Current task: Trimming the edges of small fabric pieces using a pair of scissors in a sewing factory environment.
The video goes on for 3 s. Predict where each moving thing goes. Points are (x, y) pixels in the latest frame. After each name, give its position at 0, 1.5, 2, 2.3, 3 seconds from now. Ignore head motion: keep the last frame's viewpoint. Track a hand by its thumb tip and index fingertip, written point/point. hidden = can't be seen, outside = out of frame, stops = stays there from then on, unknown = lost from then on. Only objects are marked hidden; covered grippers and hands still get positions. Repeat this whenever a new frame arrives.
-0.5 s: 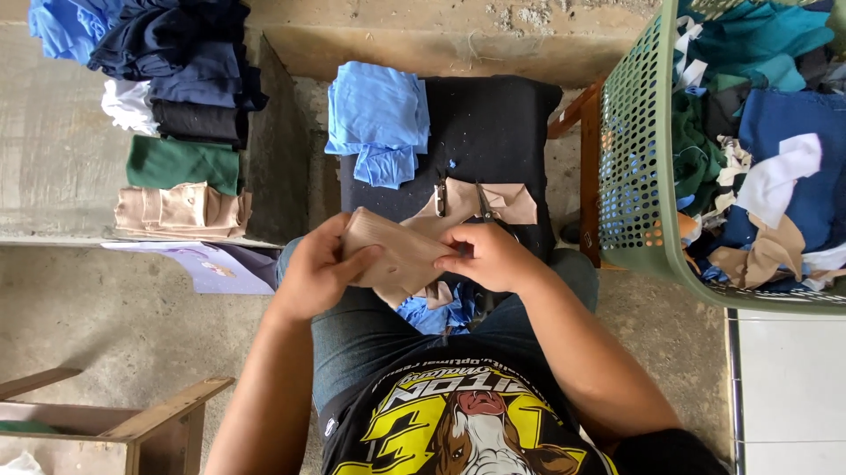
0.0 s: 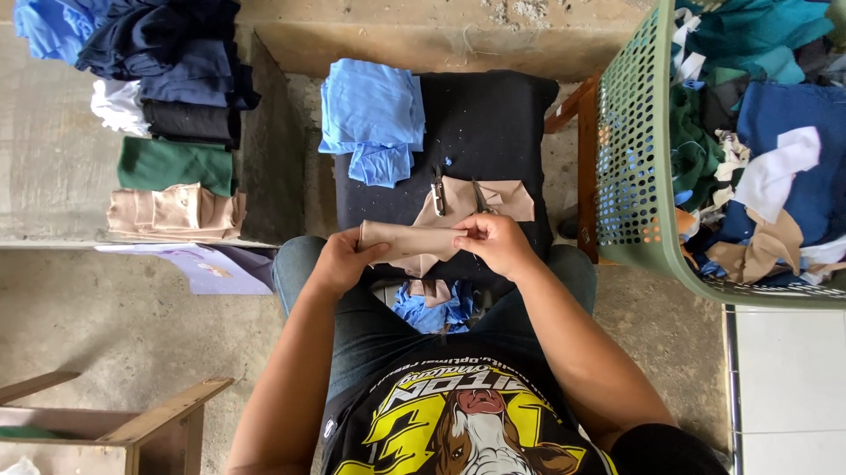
left hand: (391, 246)/(388, 241) (394, 233)/(386, 211) (436, 264)/(433, 226) (417, 256)/(418, 234) (423, 256)/(414, 237)
right hand: (455, 240)/(455, 224) (454, 242)/(458, 238) (462, 255)/(469, 255) (458, 243)/(459, 229) (486, 246)/(489, 231)

